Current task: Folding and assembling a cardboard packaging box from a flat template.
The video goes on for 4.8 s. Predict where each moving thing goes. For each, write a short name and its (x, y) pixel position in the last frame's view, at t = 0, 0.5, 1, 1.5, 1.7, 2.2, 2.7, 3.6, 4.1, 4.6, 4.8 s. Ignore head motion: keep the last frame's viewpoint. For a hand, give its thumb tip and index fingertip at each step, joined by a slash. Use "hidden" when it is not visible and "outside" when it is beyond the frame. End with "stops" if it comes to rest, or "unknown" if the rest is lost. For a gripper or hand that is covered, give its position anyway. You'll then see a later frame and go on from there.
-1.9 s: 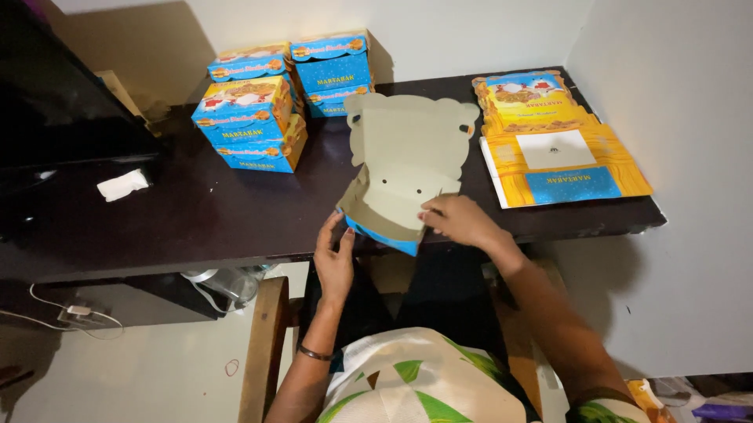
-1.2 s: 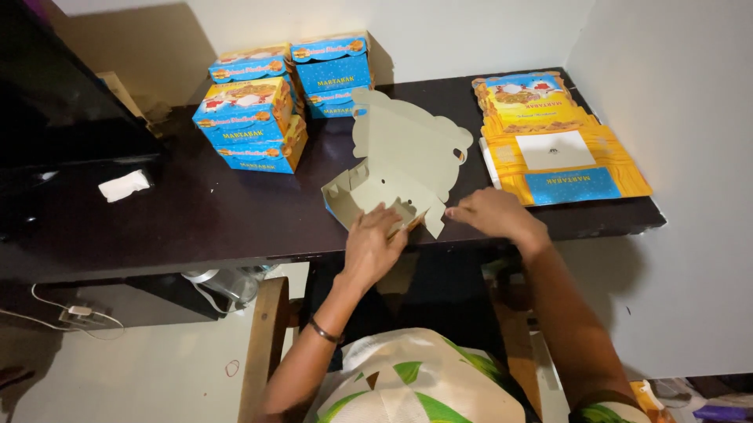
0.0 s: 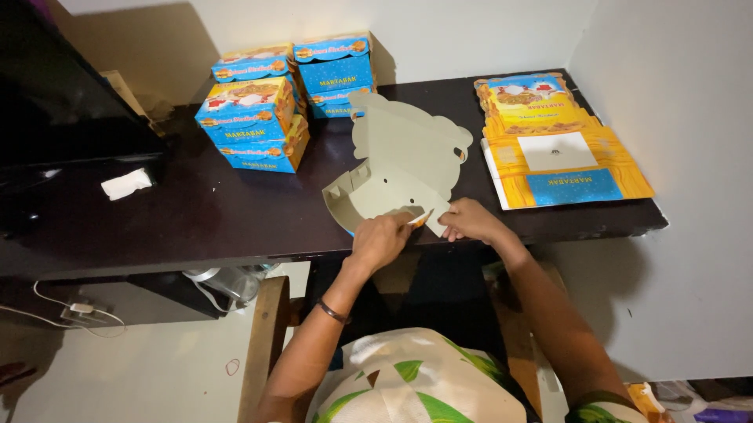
blue and yellow cardboard martabak box: (397, 182) (397, 179) (406, 179) (407, 177) (395, 179) (387, 182) stops
left hand: (409, 227)/(415, 225) (414, 236)/(424, 233) (417, 250)/(415, 248) (420, 249)/(420, 246) (425, 240)/(417, 241) (418, 225)/(409, 211) (406, 216)/(407, 213) (405, 217)/(405, 214) (408, 218)/(409, 214) stops
right hand: (438, 221)/(443, 231) (439, 215)/(433, 214) (441, 208)/(441, 205) (435, 207)/(438, 206) (422, 212)/(425, 212) (418, 207)/(436, 224) (436, 212)/(446, 205) (420, 230)/(422, 231) stops

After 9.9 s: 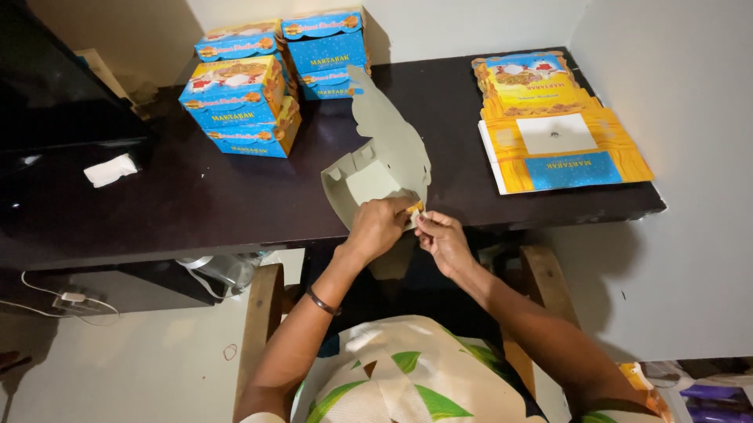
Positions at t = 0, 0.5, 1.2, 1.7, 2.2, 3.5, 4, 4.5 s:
left hand: (407, 214)/(418, 206) (407, 213)/(417, 202) (413, 219)/(420, 215) (415, 229)/(423, 217) (416, 225)/(409, 221) (328, 167)/(318, 147) (339, 198)/(331, 180) (330, 202)/(322, 191)
right hand: (416, 219)/(417, 221) (415, 213)/(416, 217) (415, 221)/(419, 226) (419, 220)/(422, 224) (420, 207)/(418, 220) (450, 199)/(451, 184) (416, 222)/(424, 188) (425, 207)/(431, 184)

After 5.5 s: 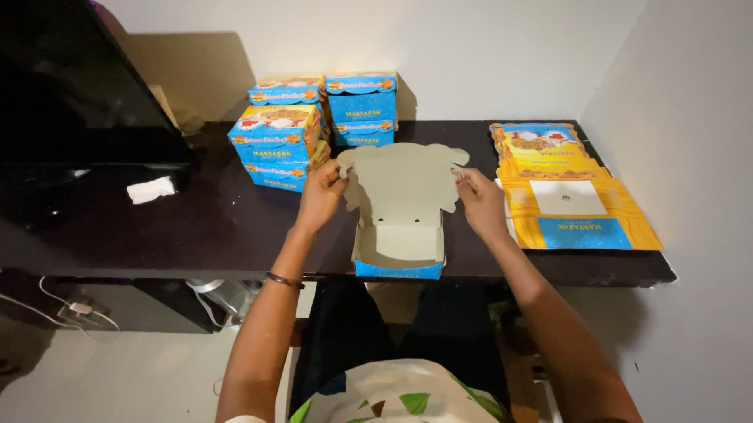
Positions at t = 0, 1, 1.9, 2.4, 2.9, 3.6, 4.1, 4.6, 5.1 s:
blue and yellow cardboard martabak box: (400, 213) (399, 241) (401, 241) (404, 239) (402, 240) (401, 240) (398, 240) (400, 236) (394, 220)
left hand: (346, 181)/(354, 160) (336, 263)/(362, 237) (384, 268)/(392, 250) (375, 265)/(390, 253) (382, 271)/(389, 250) (378, 263)/(387, 250) (368, 261)/(360, 235) (356, 254)/(358, 230) (346, 218)/(346, 198)
right hand: (460, 183)/(453, 172) (458, 259)/(449, 241) (461, 278)/(441, 252) (432, 269)/(421, 257) (428, 268)/(420, 253) (430, 263)/(422, 254) (438, 266)/(424, 248) (436, 264)/(425, 244) (403, 253)/(401, 227)

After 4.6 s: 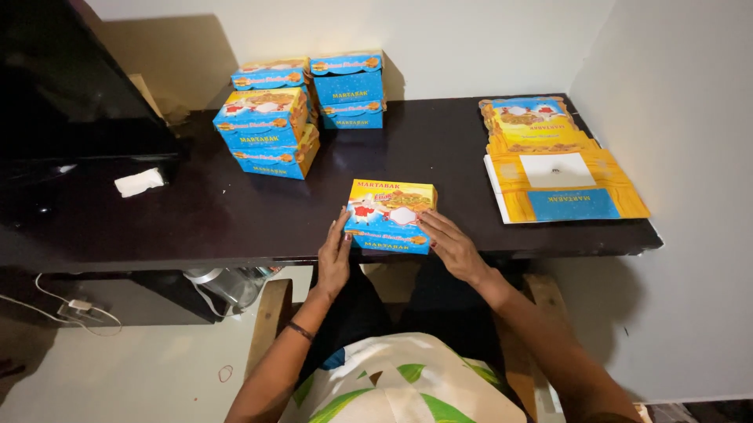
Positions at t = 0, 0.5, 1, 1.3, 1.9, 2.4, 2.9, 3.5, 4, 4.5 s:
blue and yellow cardboard martabak box: (391, 216) (385, 201) stops
left hand: (348, 236)/(349, 212) (337, 202)/(336, 181) (355, 228)/(358, 234) (376, 233)/(377, 235) (366, 233)/(368, 233) (377, 233)/(375, 236) (388, 237)/(387, 234) (389, 238)/(388, 236) (388, 243)/(389, 238) (388, 245)/(389, 239)
right hand: (428, 242)/(416, 222) (395, 234)/(392, 207) (394, 226)/(388, 205) (401, 229)/(393, 206) (390, 227)/(387, 227) (390, 222)/(391, 222) (392, 227)/(392, 229) (388, 229)/(390, 230) (390, 234)/(392, 236) (390, 236)/(391, 237)

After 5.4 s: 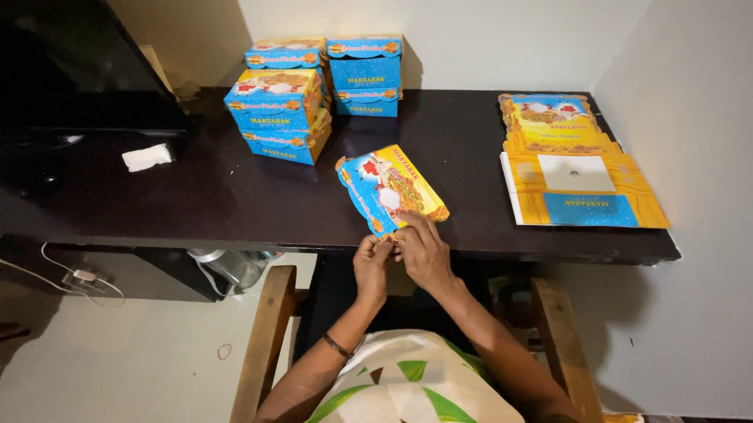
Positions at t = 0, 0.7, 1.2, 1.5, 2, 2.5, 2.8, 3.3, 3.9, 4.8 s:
right hand: (398, 238)/(399, 237) (397, 237)/(397, 237) (398, 238)/(398, 240) (400, 237)/(399, 237) (402, 240)/(401, 238) (397, 238)/(398, 236) (399, 237)/(401, 234) (401, 224)/(404, 222) (400, 230)/(401, 228) (402, 233)/(404, 229)

